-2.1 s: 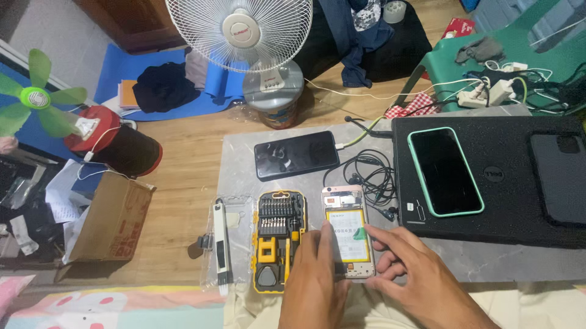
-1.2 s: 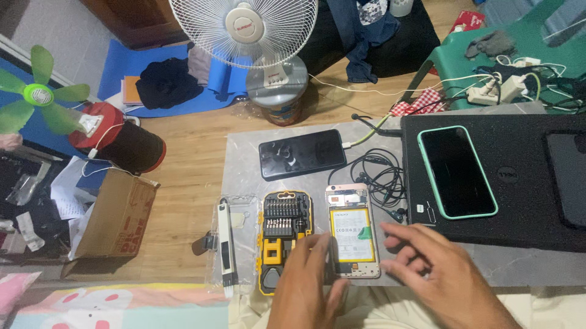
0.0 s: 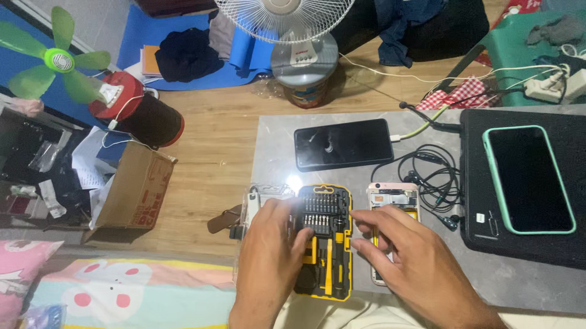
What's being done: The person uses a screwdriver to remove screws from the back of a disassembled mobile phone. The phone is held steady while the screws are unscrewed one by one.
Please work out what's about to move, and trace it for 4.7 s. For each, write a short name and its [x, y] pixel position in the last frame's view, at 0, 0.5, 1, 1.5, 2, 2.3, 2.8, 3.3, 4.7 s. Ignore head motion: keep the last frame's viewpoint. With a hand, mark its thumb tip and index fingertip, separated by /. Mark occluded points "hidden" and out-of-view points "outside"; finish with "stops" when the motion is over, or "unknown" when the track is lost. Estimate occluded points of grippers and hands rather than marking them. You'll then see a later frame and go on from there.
black and yellow precision screwdriver: [339, 261] [339, 261] [339, 261] [339, 261] [339, 261] [339, 261] [345, 250] [346, 256] [372, 215]
left hand: [308, 232]/[299, 203] [309, 232]/[297, 199] [311, 231]/[295, 192] [313, 230]/[299, 189] [332, 254]/[315, 238] [349, 264]/[328, 257] [346, 258]/[328, 255] [355, 269]/[329, 251] [312, 211]/[297, 199]
right hand: [357, 246]/[353, 216] [346, 235]/[347, 202] [345, 228]/[342, 198] [348, 203]/[338, 191] [344, 258]/[341, 222] [357, 241]/[333, 211] [360, 240]/[339, 218] [350, 252]/[343, 239] [357, 213]/[354, 223]

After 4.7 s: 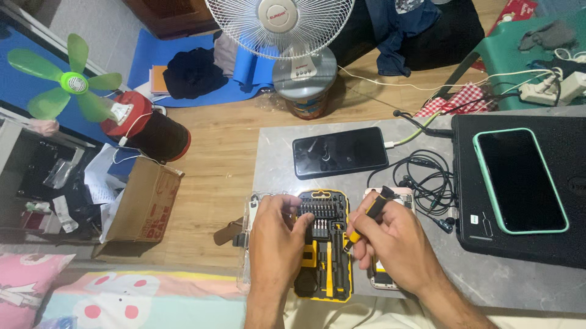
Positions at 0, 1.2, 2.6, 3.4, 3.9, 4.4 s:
black and yellow precision screwdriver: [368, 218] [358, 223] [358, 229] [354, 232] [364, 224] [356, 223]
left hand: [310, 216]/[296, 204] [292, 217]/[288, 214] [304, 237]/[292, 226] [301, 226]/[291, 223] [305, 214]/[296, 202] [303, 215]/[294, 209]
right hand: [354, 217]/[352, 227] [337, 225]/[332, 210] [336, 235]/[332, 221] [332, 240]/[329, 224] [340, 231]/[337, 214] [336, 227]/[334, 206]

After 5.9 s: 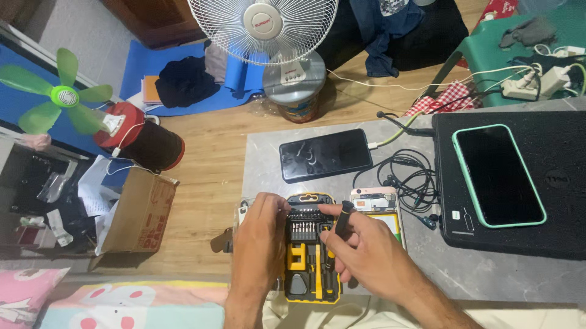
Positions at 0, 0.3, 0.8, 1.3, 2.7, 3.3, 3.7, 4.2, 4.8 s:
black and yellow precision screwdriver: [341, 226] [340, 227] [336, 227] [358, 225] [478, 248] [478, 247] [474, 243] [480, 227] [439, 249]
small metal screwdriver bit: hidden hidden hidden [314, 223] [397, 247] [400, 246] [402, 248] [409, 232] [385, 266]
left hand: [282, 210]/[283, 209] [281, 210]/[281, 207] [279, 213]/[279, 209] [306, 219]/[309, 216] [381, 242]/[386, 245] [385, 248]/[388, 248] [390, 253]/[390, 246] [375, 270]/[356, 239] [374, 296]/[349, 240]
right hand: [322, 234]/[320, 210] [320, 236]/[319, 210] [321, 239]/[320, 213] [341, 236]/[335, 204] [459, 251]/[451, 239] [457, 249]/[451, 239] [454, 247]/[448, 235] [455, 232]/[448, 218] [424, 264]/[421, 235]

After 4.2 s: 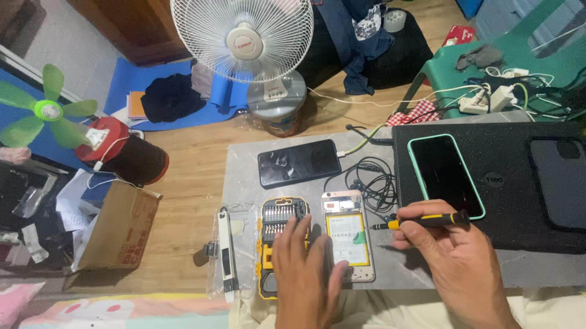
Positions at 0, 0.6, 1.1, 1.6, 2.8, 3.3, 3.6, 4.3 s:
black and yellow precision screwdriver: [427, 221] [396, 243] [382, 246] [378, 246] [350, 254] [349, 255] [357, 247] [365, 251]
small metal screwdriver bit: [370, 228] [351, 260] [343, 262] [339, 261] hidden hidden hidden [336, 260]
left hand: [342, 263]/[325, 235] [341, 288]/[319, 237] [336, 279]/[317, 233] [334, 277]/[318, 237] [334, 277]/[320, 247] [334, 276]/[320, 245] [334, 276]/[322, 245] [330, 273]/[324, 251]
right hand: [407, 226]/[402, 215] [383, 256]/[382, 231] [369, 256]/[375, 229] [365, 255]/[370, 230] [344, 269]/[351, 234] [351, 269]/[346, 243] [360, 260]/[360, 227] [372, 264]/[378, 232]

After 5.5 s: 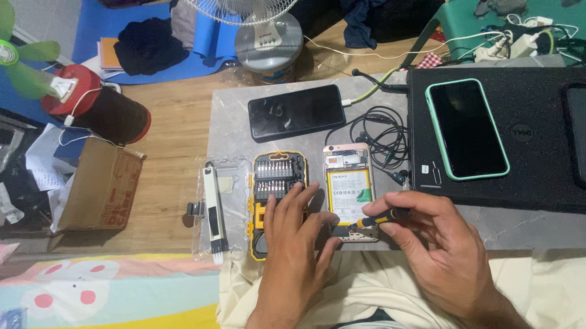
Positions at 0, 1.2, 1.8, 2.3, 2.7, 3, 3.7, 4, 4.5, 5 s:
black and yellow precision screwdriver: [381, 218] [361, 228] [361, 224] [362, 220] [363, 225] stops
right hand: [391, 231]/[393, 196] [352, 241]/[354, 212] [361, 239]/[367, 215] [367, 232]/[377, 207] [362, 238]/[371, 210] [358, 236]/[364, 211] [352, 238]/[360, 215] [356, 233]/[360, 210] [351, 234]/[356, 219] [357, 234]/[363, 216]

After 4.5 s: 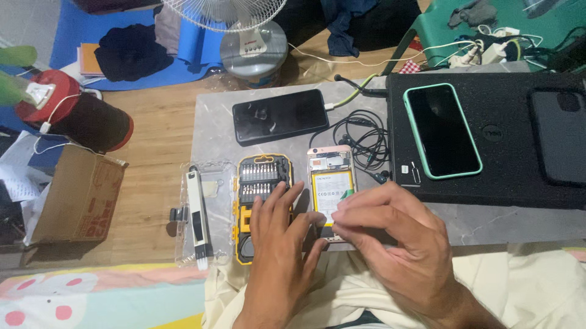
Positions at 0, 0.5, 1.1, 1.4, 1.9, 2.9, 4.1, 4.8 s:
black and yellow precision screwdriver: [342, 225] [345, 223] [351, 225] [353, 218] [351, 225] [353, 222] [348, 220] [350, 225]
left hand: [324, 243]/[319, 214] [326, 243]/[319, 214] [320, 241]/[324, 215] [319, 234]/[327, 212] [313, 231]/[322, 213] [321, 230]/[322, 217] stops
right hand: [338, 232]/[342, 217] [344, 233]/[349, 213] [350, 237]/[354, 215] [361, 227]/[352, 204] [356, 235]/[350, 214] [354, 236]/[355, 196] [359, 229]/[356, 209] [347, 237]/[355, 217]

